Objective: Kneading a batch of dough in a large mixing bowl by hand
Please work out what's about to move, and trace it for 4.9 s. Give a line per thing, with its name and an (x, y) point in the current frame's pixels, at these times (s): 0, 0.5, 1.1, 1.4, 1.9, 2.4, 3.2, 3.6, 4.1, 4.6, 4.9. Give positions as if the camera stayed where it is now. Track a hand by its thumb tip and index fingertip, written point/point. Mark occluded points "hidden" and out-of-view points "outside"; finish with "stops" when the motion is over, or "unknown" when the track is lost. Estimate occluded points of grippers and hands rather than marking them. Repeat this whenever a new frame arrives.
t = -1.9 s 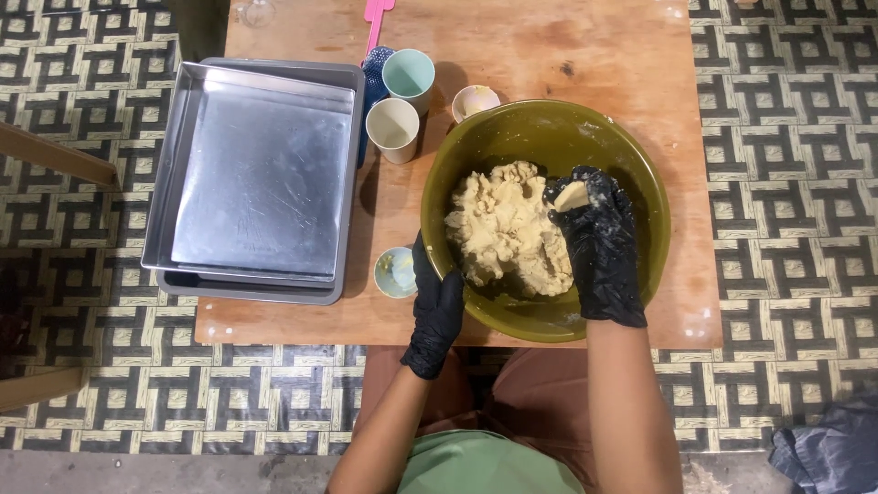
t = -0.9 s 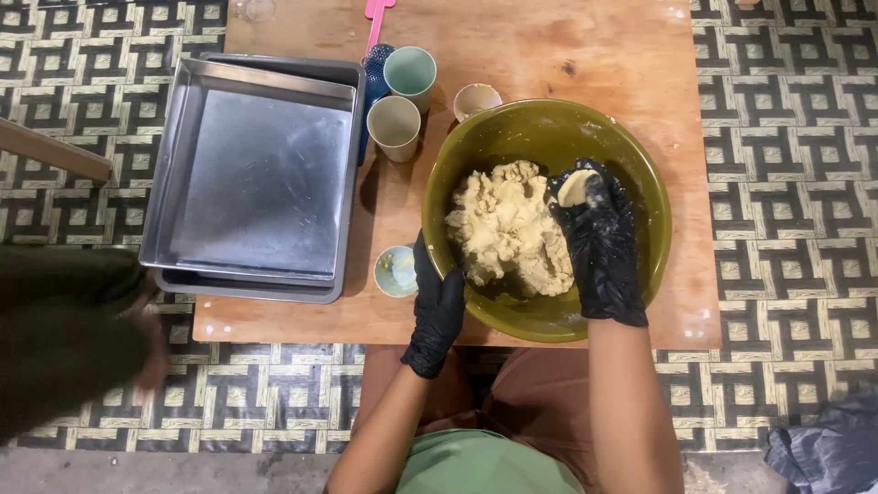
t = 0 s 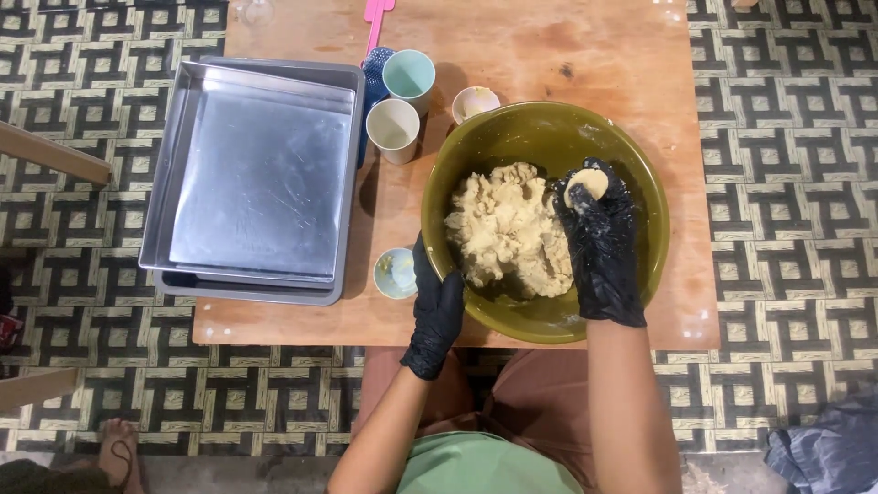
large mass of pale yellow dough: (510, 229) (510, 229) (510, 229) (510, 229) (510, 229) (504, 230) (513, 239) (509, 241) (531, 235) (508, 232) (534, 223)
small flat round piece of dough: (586, 185) (578, 180) (569, 168) (556, 171) (488, 216) (488, 216) hidden hidden hidden hidden hidden
right hand: (584, 178)/(595, 160) (598, 175)/(602, 161) (593, 187)/(593, 155) (564, 190)/(568, 159) (504, 235)/(530, 174) (511, 229)/(526, 191) (464, 219)/(472, 182) (465, 226)/(477, 173) (443, 203)/(464, 189) (496, 176)/(497, 152) (537, 250)/(547, 187)

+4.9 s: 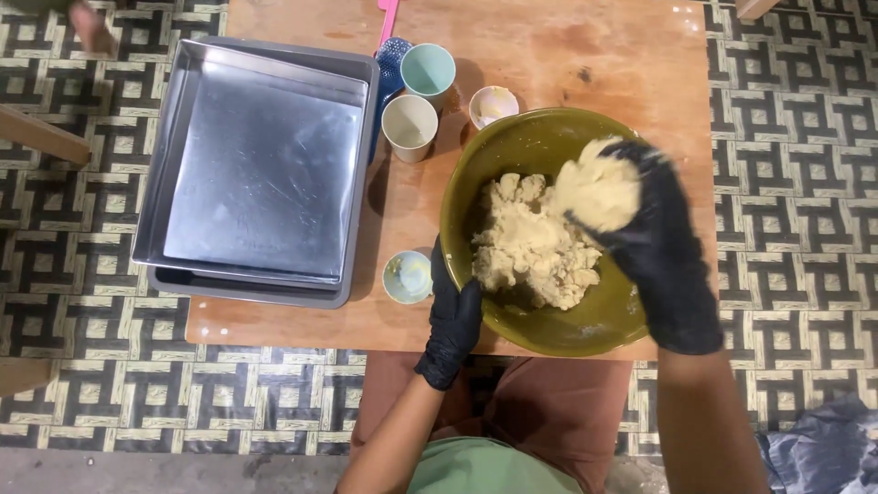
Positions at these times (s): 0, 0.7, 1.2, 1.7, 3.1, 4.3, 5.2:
large mass of pale yellow dough: (551, 231) (538, 232) (536, 240) (548, 230) (542, 233) (546, 247) (529, 243)
left hand: (475, 280)/(432, 241) (479, 284)/(440, 248) (477, 277)/(429, 237) (478, 277)/(432, 243) (485, 295)/(452, 262) (487, 279)/(459, 253) (477, 292)/(444, 249)
right hand: (559, 260)/(572, 196) (510, 264)/(492, 230) (509, 274)/(484, 212) (473, 252)/(463, 216) (501, 319)/(494, 261) (616, 234)/(616, 191) (523, 155)/(528, 125)

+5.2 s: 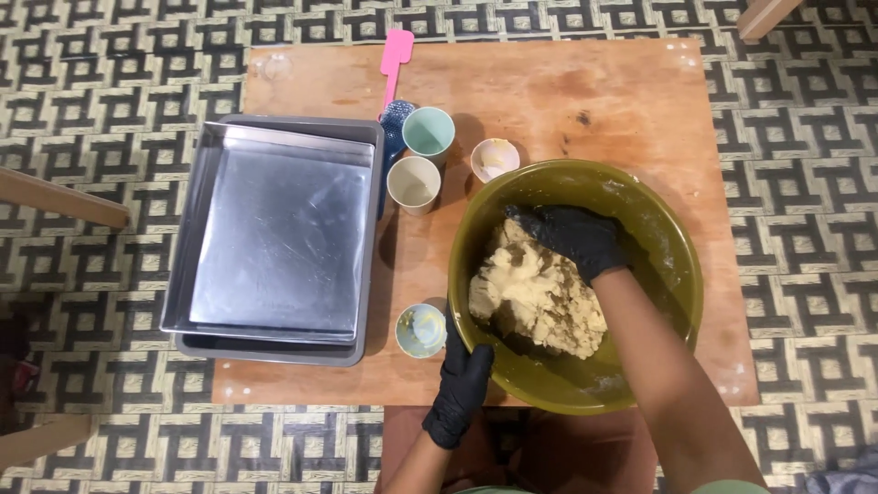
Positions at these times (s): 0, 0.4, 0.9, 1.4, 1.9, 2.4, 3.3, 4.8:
large mass of pale yellow dough: (536, 291) (539, 300) (551, 310) (542, 299) (544, 308) (557, 291) (543, 299) (546, 275)
large olive green mixing bowl: (575, 287) (575, 289) (585, 304) (581, 298) (585, 305) (581, 300) (582, 302) (578, 293)
left hand: (485, 346)/(452, 302) (493, 335)/(446, 305) (489, 322)/(450, 299) (491, 321)/(451, 296) (488, 323)/(452, 297) (493, 323)/(448, 294) (493, 321)/(446, 291) (484, 331)/(444, 296)
right hand: (520, 211)/(525, 178) (499, 264)/(506, 251) (560, 387)/(542, 315) (541, 290)/(528, 267) (542, 327)/(525, 261) (504, 311)/(481, 279) (545, 368)/(526, 280) (569, 334)/(577, 301)

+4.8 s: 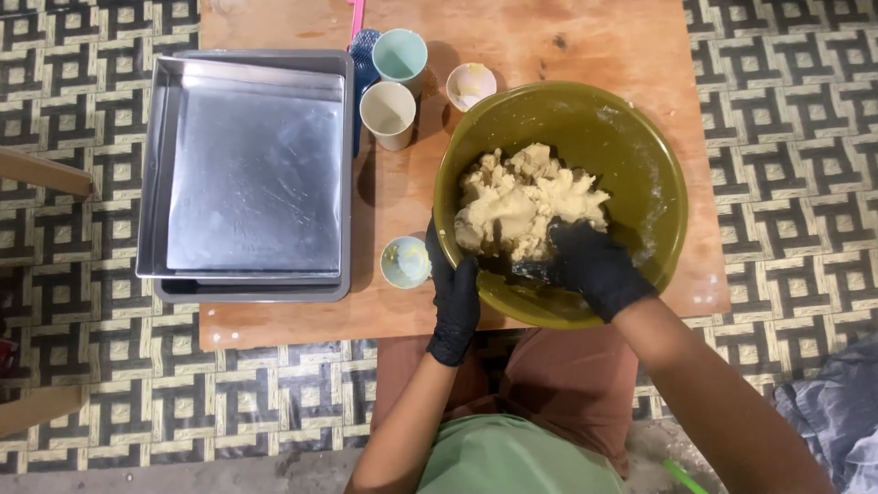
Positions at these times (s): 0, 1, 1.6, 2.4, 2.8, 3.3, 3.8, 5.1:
large mass of pale yellow dough: (528, 209) (522, 218) (521, 212) (523, 219) (509, 225) (516, 224) (517, 227) (545, 212)
left hand: (468, 249)/(427, 220) (473, 229)/(429, 204) (469, 242)/(422, 213) (463, 250)/(422, 218) (461, 251)/(420, 217) (461, 252)/(425, 213) (455, 250)/(420, 210) (467, 249)/(429, 210)
right hand: (552, 265)/(559, 233) (536, 242)/(539, 207) (514, 262)/(513, 223) (493, 211)/(483, 175) (499, 180)/(492, 148) (493, 169)/(481, 153) (505, 239)/(489, 203) (529, 263)/(533, 210)

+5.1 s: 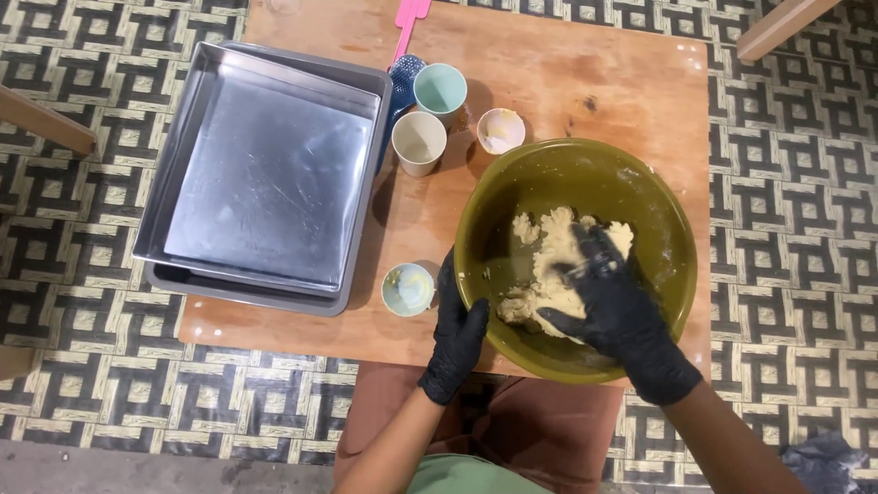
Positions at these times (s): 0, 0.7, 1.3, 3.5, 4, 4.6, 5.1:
large mass of pale yellow dough: (561, 270) (551, 280) (553, 275) (548, 270) (546, 270) (538, 285) (538, 275)
left hand: (481, 295)/(450, 248) (481, 294)/(447, 250) (482, 293)/(450, 249) (481, 299)/(452, 258) (484, 303)/(463, 263) (482, 293)/(448, 252) (480, 301)/(446, 269)
right hand: (538, 317)/(549, 265) (532, 261)/(544, 223) (548, 342)/(539, 264) (614, 274)/(608, 243) (536, 189)/(547, 186) (520, 336)/(508, 294) (527, 289)/(498, 271)

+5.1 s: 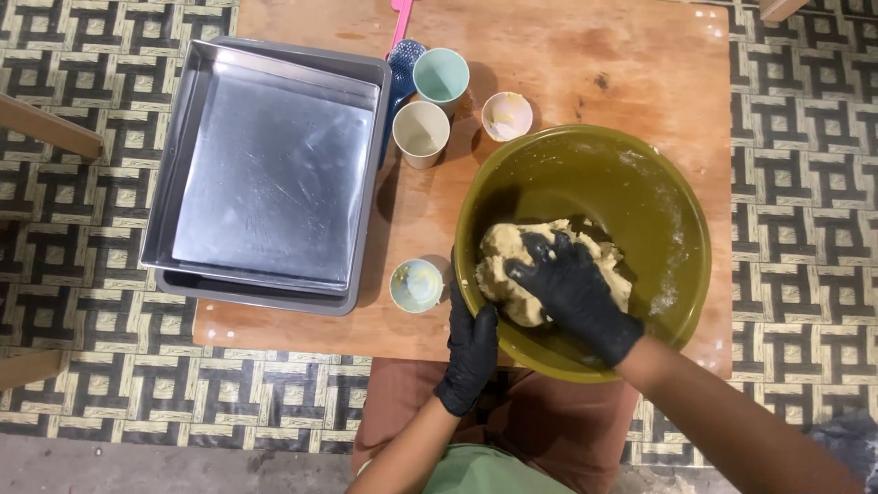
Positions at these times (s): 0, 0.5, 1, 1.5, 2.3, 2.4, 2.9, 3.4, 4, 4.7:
large mass of pale yellow dough: (546, 270) (540, 272) (536, 275) (535, 274) (548, 276) (551, 278) (555, 286) (552, 263) (551, 267) (559, 260)
left hand: (486, 301)/(452, 269) (489, 291)/(446, 253) (487, 306)/(448, 275) (479, 296)/(440, 258) (494, 277)/(452, 245) (494, 278)/(453, 246) (486, 293)/(447, 264) (485, 297)/(449, 270) (487, 291)/(448, 258) (486, 302)/(448, 274)
right hand: (536, 285)/(505, 268) (531, 281)/(516, 239) (507, 223)/(510, 195) (517, 313)/(530, 292) (521, 298)/(540, 241) (523, 306)/(547, 250) (543, 345)/(531, 282) (508, 268)/(509, 268) (531, 326)/(497, 286) (496, 251)/(491, 236)

